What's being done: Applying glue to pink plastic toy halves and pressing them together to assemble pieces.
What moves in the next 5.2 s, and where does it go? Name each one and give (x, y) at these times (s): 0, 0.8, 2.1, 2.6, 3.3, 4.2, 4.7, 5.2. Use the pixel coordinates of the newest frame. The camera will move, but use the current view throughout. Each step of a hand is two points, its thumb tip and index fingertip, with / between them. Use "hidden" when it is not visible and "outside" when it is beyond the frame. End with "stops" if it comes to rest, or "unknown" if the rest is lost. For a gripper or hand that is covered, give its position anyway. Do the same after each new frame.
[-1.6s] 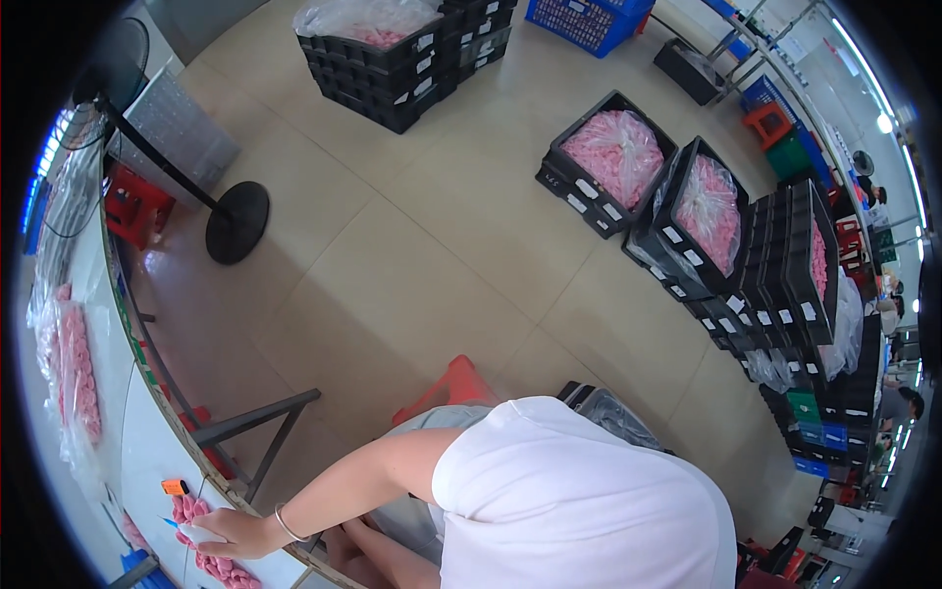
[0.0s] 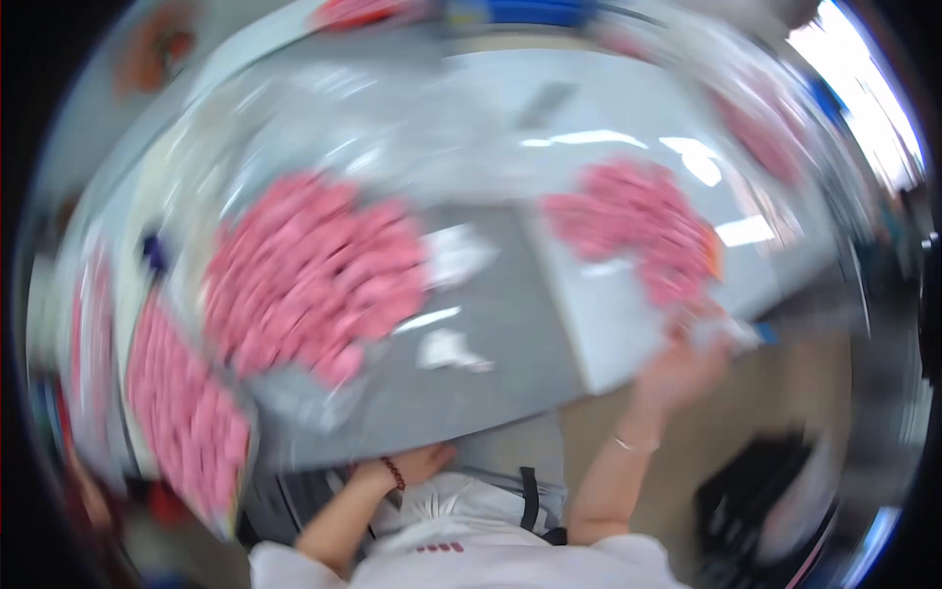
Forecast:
glue bottle with blue nozzle: (724, 336) (611, 396) (550, 418) (556, 414) (561, 428) (518, 296) stops
round pink plastic toy half: hidden (316, 407) (481, 398) (484, 405) (466, 398) (468, 405) (469, 407) (488, 406)
contoured pink plastic toy half: hidden (648, 285) (648, 285) (648, 285) (648, 285) (663, 293) (612, 320) (608, 370)
left hand: (444, 448)/(444, 427) (319, 400)/(317, 398) (476, 427)/(466, 370) (481, 438)/(473, 379) (469, 435)/(446, 379) (461, 438)/(453, 374) (459, 435)/(454, 372) (484, 442)/(477, 382)
right hand: (715, 334)/(712, 315) (643, 420)/(596, 363) (583, 477)/(546, 395) (593, 482)/(555, 383) (601, 480)/(576, 386) (661, 289)/(674, 268) (614, 331)/(602, 329) (582, 359)/(599, 334)

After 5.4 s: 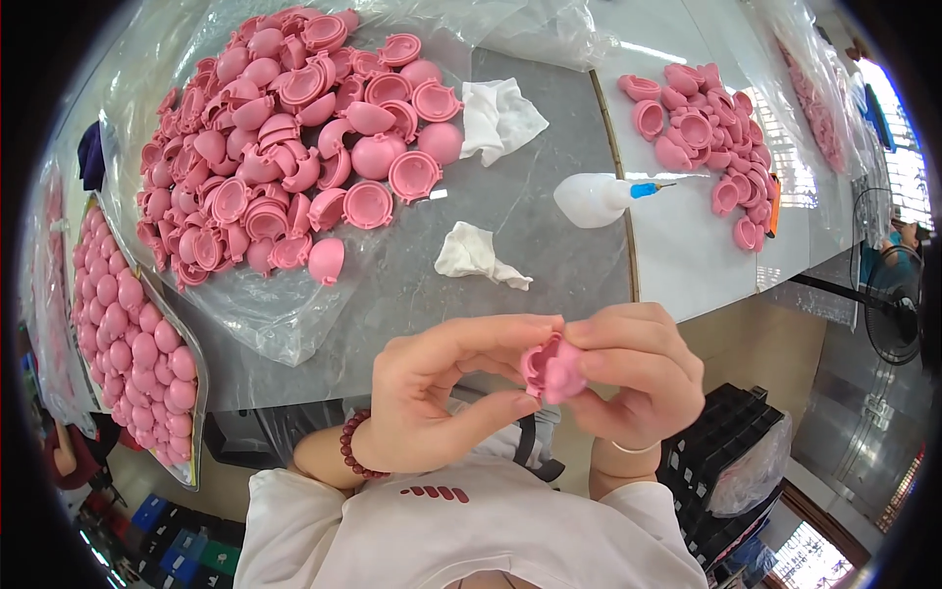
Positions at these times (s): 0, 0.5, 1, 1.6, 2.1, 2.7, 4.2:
glue bottle with blue nozzle: (595, 199) (595, 199) (597, 198) (657, 250) (691, 213) (680, 217) (680, 217)
small crumpled white tissue: (475, 256) (475, 256) (475, 256) (475, 256) (475, 256) (479, 375) (475, 391)
round pink plastic toy half: (536, 367) (540, 355) (505, 373) (487, 388) (487, 401) (448, 377) (480, 361)
contoured pink plastic toy half: (561, 371) (537, 372) (498, 393) (476, 396) (476, 411) (439, 385) (474, 366)
left hand: (525, 395)/(538, 327) (532, 416)/(541, 333) (509, 445)/(512, 342) (475, 441)/(506, 338) (511, 461)/(485, 376) (474, 394)/(443, 350) (474, 376)/(470, 342)
right hand: (569, 377)/(590, 360) (546, 379)/(569, 373) (589, 221)/(625, 171) (638, 251)/(647, 217) (699, 228)/(728, 222) (505, 386)/(499, 375) (497, 416)/(492, 409)

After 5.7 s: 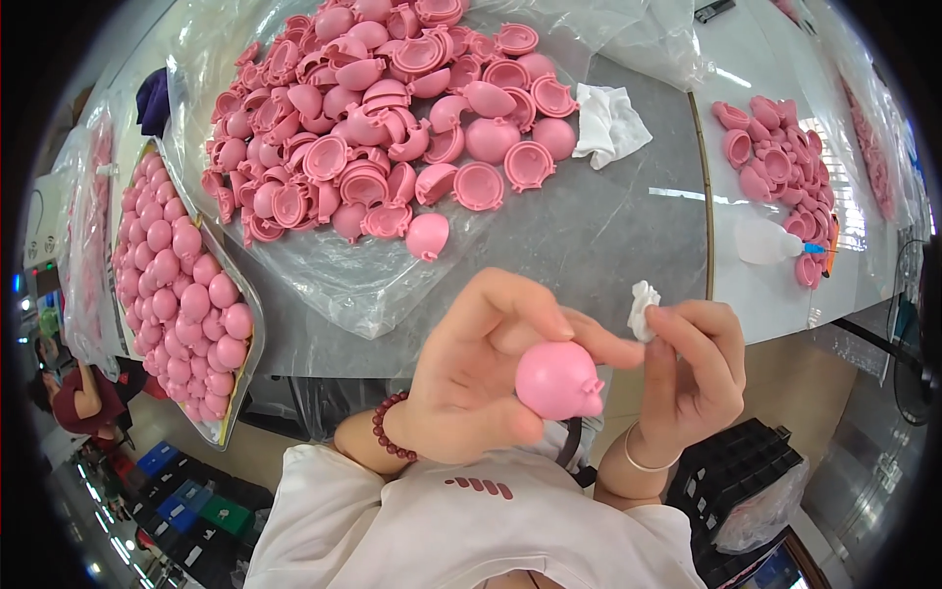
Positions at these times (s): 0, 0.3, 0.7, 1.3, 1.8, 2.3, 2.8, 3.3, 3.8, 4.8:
glue bottle with blue nozzle: (767, 243) (767, 243) (767, 243) (790, 284) (695, 377) (779, 353) (747, 413) (752, 407) (718, 426) (666, 204)
small crumpled white tissue: (643, 311) (604, 241) (586, 213) stops
round pink plastic toy half: (556, 380) (531, 378) (185, 335) hidden hidden hidden hidden hidden hidden hidden
contoured pink plastic toy half: (562, 384) (537, 384) (187, 337) hidden hidden hidden hidden hidden hidden hidden
round pink plastic toy half: (386, 219) (386, 219) (386, 219) (488, 274) (585, 330) (615, 342) (617, 336) (613, 341) (584, 324) (607, 373)
contoured pink plastic toy half: (807, 271) (807, 271) (807, 271) (807, 271) (807, 271) (807, 271) (807, 271) (807, 271) (807, 271) (771, 279)
left hand: (536, 445)/(562, 334) (492, 391)/(546, 332) (187, 335)/(167, 319) (402, 243)/(391, 221) (571, 373)/(576, 294) (591, 382)/(602, 277) (595, 396)/(592, 293) (595, 405)/(597, 307) (565, 376)/(570, 298) (578, 410)/(585, 332)
right hand: (654, 328)/(659, 308) (650, 283)/(650, 256) (792, 279)/(820, 269) (787, 276)/(786, 250) (701, 400)/(645, 342) (771, 405)/(773, 302) (716, 525)/(714, 361) (720, 514)/(733, 353) (710, 520)/(701, 374) (767, 291)/(783, 270)

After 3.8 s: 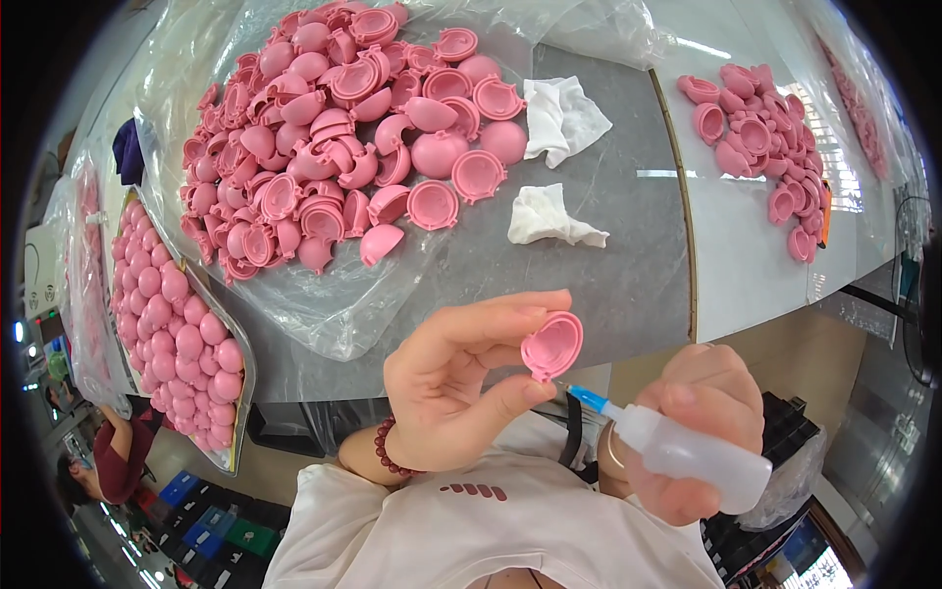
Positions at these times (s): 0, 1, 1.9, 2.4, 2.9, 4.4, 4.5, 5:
glue bottle with blue nozzle: (696, 456) (644, 198) (644, 198) (644, 198) (644, 198) (706, 254) (698, 231) (752, 211)
round pink plastic toy half: (552, 345) (560, 389) (596, 383) (599, 386) (595, 389) (541, 378) (538, 382) (527, 400)
contoured pink plastic toy half: (801, 244) (772, 265) (723, 347) (621, 390) (593, 403) (537, 392) (534, 395) (526, 411)
left hand: (545, 393)/(539, 315) (559, 428)/(557, 351) (589, 440)/(585, 346) (585, 410)/(601, 353) (597, 439)/(606, 358) (464, 396)/(584, 349) (477, 415)/(575, 353) (527, 477)/(524, 363)
right hand: (697, 542)/(684, 391) (766, 276)/(782, 253) (704, 324)/(735, 293) (605, 390)/(630, 359) (594, 392)/(620, 392) (684, 247)/(697, 211) (689, 225)/(705, 200) (690, 261)/(725, 246)

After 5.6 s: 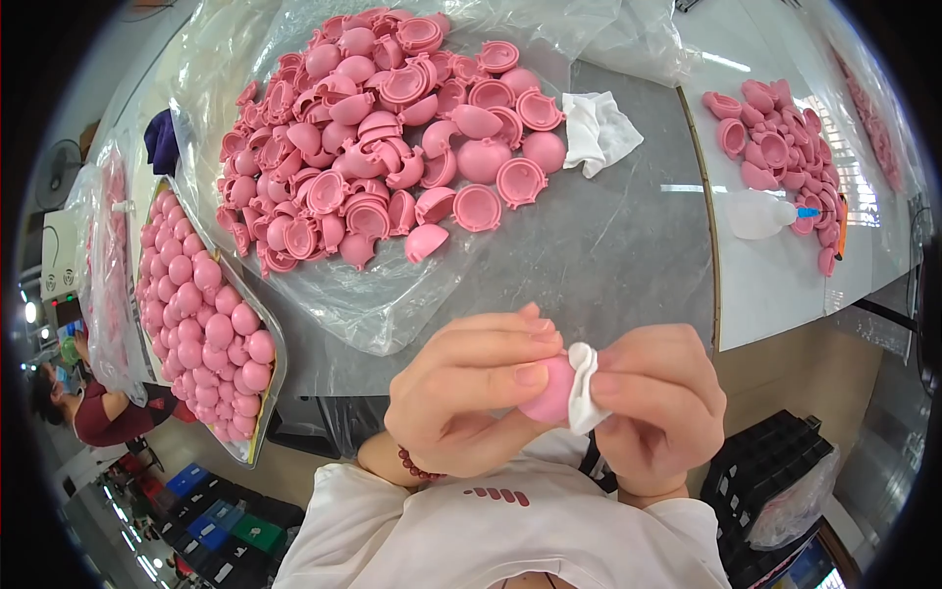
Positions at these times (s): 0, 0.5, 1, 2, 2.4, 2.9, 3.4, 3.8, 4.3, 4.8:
glue bottle with blue nozzle: (760, 215) (760, 215) (760, 215) (788, 253) (733, 283) (719, 289) (720, 296) (669, 405) (754, 412) (721, 455)
small crumpled white tissue: (583, 387) (549, 406) (588, 307) (630, 259) stops
round pink plastic toy half: (546, 389) (573, 353) (550, 379) (556, 382) (561, 394) (178, 359) hidden hidden hidden hidden
contoured pink plastic toy half: (548, 395) (575, 356) (552, 385) (554, 392) (566, 401) (180, 362) hidden hidden hidden hidden
round pink plastic toy half: hidden hidden hidden hidden hidden hidden (304, 245) (572, 344) (602, 366) (600, 372)
left hand: (568, 396)/(538, 365) (556, 361)/(549, 345) (569, 413)/(528, 351) (584, 473)/(566, 352) (600, 443)/(576, 356) (188, 320)/(164, 310) (325, 254)/(301, 244) (576, 389)/(558, 387) (586, 412)/(591, 338) (586, 425)/(583, 335)
right hand: (591, 396)/(591, 382) (589, 400)/(581, 407) (627, 324)/(620, 306) (761, 249)/(775, 226) (739, 307)/(729, 247) (719, 305)/(717, 252) (721, 312)/(721, 258) (692, 459)/(659, 363) (758, 483)/(768, 348) (710, 545)/(691, 397)

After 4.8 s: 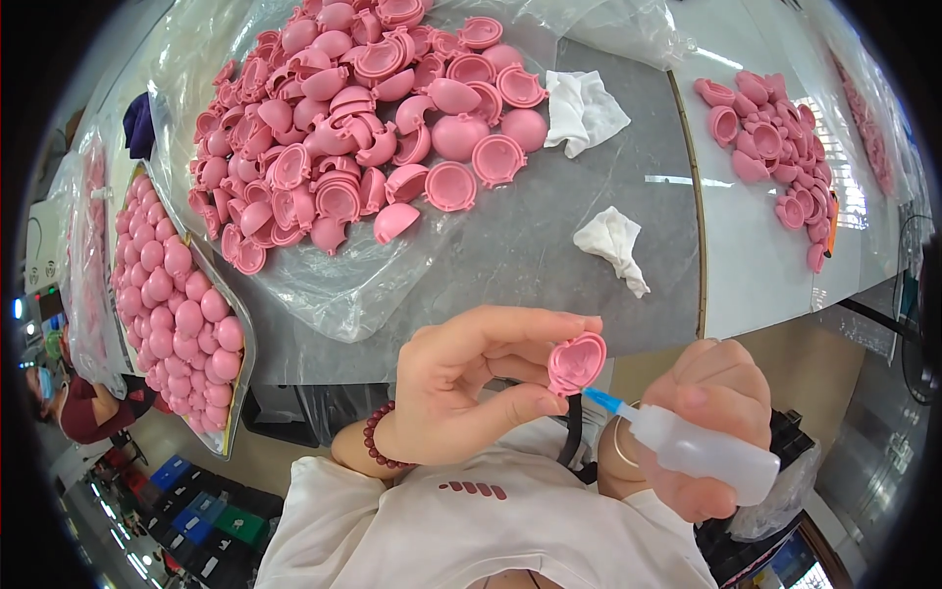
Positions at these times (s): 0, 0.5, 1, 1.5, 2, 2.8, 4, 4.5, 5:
glue bottle with blue nozzle: (708, 455) (718, 438) (751, 411) (616, 181) (616, 181) (616, 181) (737, 238) (764, 271) (756, 271)
round pink plastic toy half: (577, 362) (579, 373) (569, 356) (543, 382) (570, 384) (600, 385) (529, 371) (542, 375) (530, 395)
contoured pink plastic toy half: (814, 256) (814, 256) (814, 256) (814, 256) (735, 273) (621, 387) (530, 377) (543, 380) (531, 400)
left hand: (562, 418)/(559, 322) (566, 427)/(565, 337) (550, 414)/(543, 306) (510, 418)/(536, 327) (545, 436)/(554, 342) (590, 410)/(608, 352) (505, 413)/(551, 318) (493, 395)/(577, 348) (486, 432)/(567, 366)
right hand: (695, 547)/(675, 391) (713, 541)/(713, 379) (750, 480)/(731, 354) (708, 230)/(760, 204) (741, 295)/(755, 259) (610, 387)/(631, 349) (703, 217)/(734, 187) (769, 255)/(760, 229) (756, 253)/(752, 230)

